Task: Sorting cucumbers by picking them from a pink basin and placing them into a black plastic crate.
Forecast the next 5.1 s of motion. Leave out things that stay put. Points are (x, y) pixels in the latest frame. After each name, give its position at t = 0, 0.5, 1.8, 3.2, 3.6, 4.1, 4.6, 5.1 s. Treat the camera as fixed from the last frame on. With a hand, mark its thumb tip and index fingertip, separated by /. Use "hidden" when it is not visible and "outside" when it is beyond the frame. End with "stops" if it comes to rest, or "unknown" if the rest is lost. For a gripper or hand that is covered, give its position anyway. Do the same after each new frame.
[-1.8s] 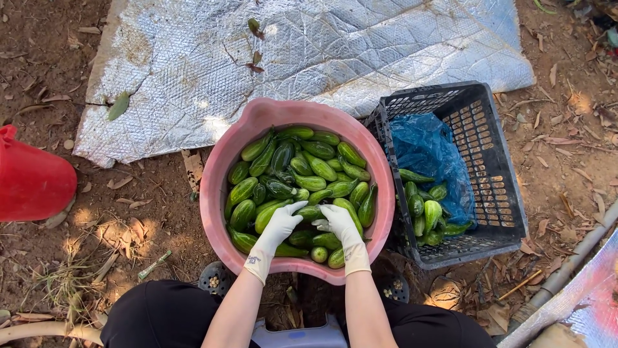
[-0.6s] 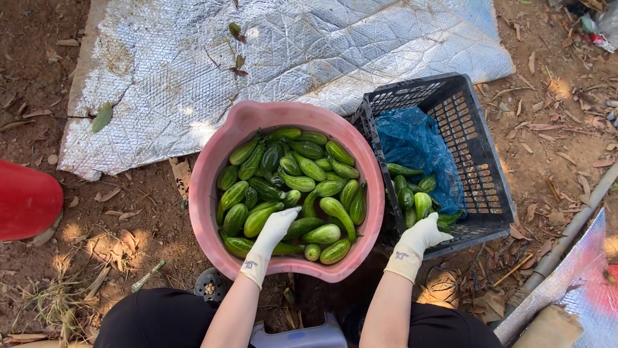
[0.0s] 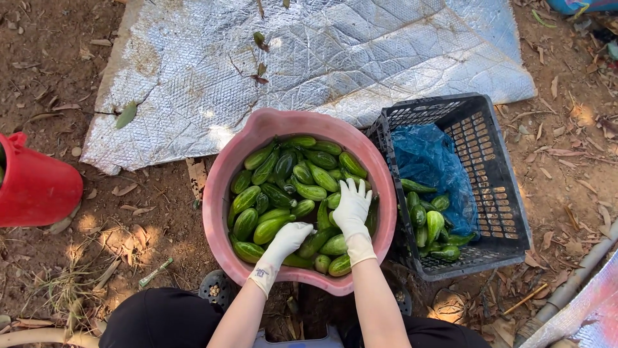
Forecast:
plump striped green cucumber: hidden (321, 208) (311, 218) (305, 226) (309, 229) (311, 221) (308, 222) (301, 232)
left hand: (315, 226)/(316, 228) (309, 206)/(310, 216) (305, 216)/(303, 215) (303, 212)/(302, 217) (309, 222)/(306, 220) (314, 210)/(311, 210) (309, 224)/(307, 210) (299, 218)/(298, 220)
right hand: (336, 211)/(340, 185) (314, 221)/(329, 207) (329, 205)/(322, 203) (312, 209)/(316, 222) (315, 216)/(317, 227) (329, 197)/(322, 209) (313, 213)/(316, 218) (306, 218)/(310, 221)

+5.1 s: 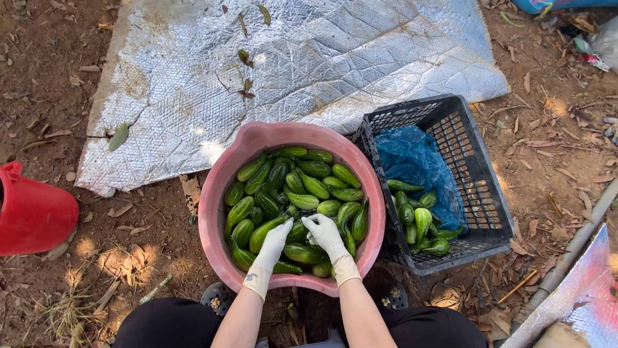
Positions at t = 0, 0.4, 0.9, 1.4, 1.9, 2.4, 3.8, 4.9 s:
plump striped green cucumber: (297, 231) (300, 231) (296, 228) (297, 227) (301, 218) (298, 226) stops
right hand: (302, 218)/(305, 220) (312, 215)/(307, 220) (303, 219)/(309, 221) (304, 225)/(306, 221) (315, 197)/(313, 208) (307, 218)/(308, 219) (320, 206)/(307, 205) (323, 205)/(309, 202)

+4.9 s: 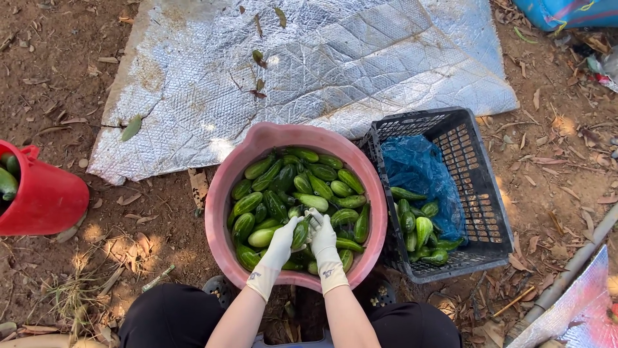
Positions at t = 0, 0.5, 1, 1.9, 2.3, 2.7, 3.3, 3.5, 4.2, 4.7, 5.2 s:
plump striped green cucumber: (300, 233) (296, 231) (296, 232) (297, 230) (304, 224) (308, 214) (304, 222) (303, 231) (308, 213) (310, 201) (308, 204)
left hand: (301, 216)/(305, 218) (293, 215)/(293, 218) (303, 210)/(304, 216) (294, 219)/(292, 220) (308, 214)/(302, 215) (293, 198)/(307, 203) (300, 224)/(295, 210) (300, 230)/(296, 216) (302, 208)/(296, 201) (311, 207)/(308, 187) (299, 200)/(302, 190)
right hand: (326, 212)/(313, 209) (308, 214)/(305, 207) (299, 208)/(304, 204) (304, 219)/(308, 219) (307, 206)/(310, 215) (328, 191)/(316, 203) (310, 216)/(310, 216) (312, 224)/(313, 228) (326, 198)/(312, 205) (327, 186)/(320, 191) (322, 192)/(316, 195)

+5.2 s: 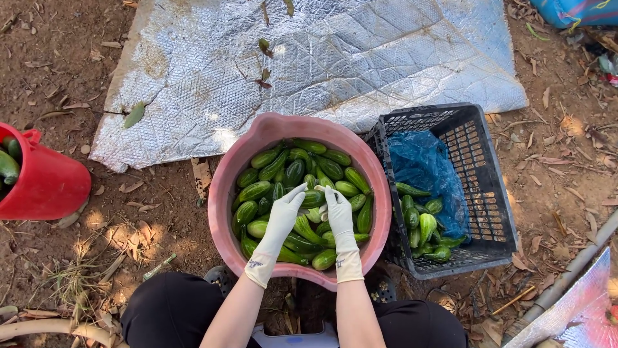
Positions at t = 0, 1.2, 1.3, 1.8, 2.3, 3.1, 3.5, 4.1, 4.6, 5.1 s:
plump striped green cucumber: (312, 198) (303, 208) (304, 203) (301, 203) (302, 219) (304, 216) (302, 223) (301, 222) (393, 180) (410, 213)
left hand: (303, 194)/(306, 184) (305, 213)/(300, 197) (303, 205)/(301, 189) (290, 190)/(301, 189) (300, 219)/(295, 207) (298, 206)/(300, 206) (302, 222)/(295, 210) (300, 216)/(294, 208) (293, 211)/(295, 213) (293, 211)/(296, 212)
right hand: (326, 186)/(320, 189) (319, 199)/(312, 204) (323, 195)/(314, 197) (314, 201)/(309, 197) (313, 216)/(313, 209) (314, 202)/(313, 207) (310, 216)/(312, 214) (308, 215)/(308, 217) (402, 191)/(406, 185) (402, 202)/(416, 195)

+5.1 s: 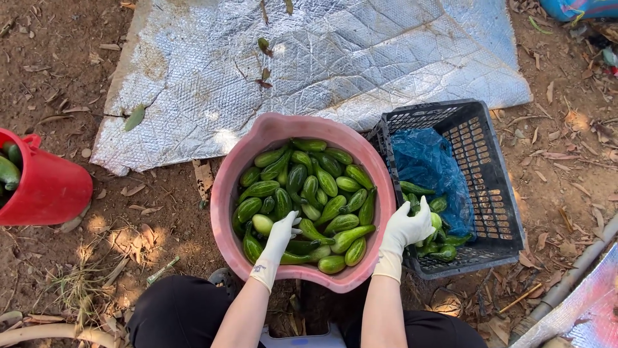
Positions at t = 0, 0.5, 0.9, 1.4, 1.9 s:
medium green cucumber: (355, 201) (351, 201) (345, 199) (305, 219) (305, 224)
left hand: (296, 212)/(299, 213) (304, 217)/(304, 219) (308, 217)/(310, 221) (299, 211)/(299, 213) (302, 220)/(295, 218)
right hand: (406, 202)/(420, 194) (336, 215)/(341, 201) (352, 196)/(349, 192) (319, 219)/(313, 210) (311, 228)/(311, 219)

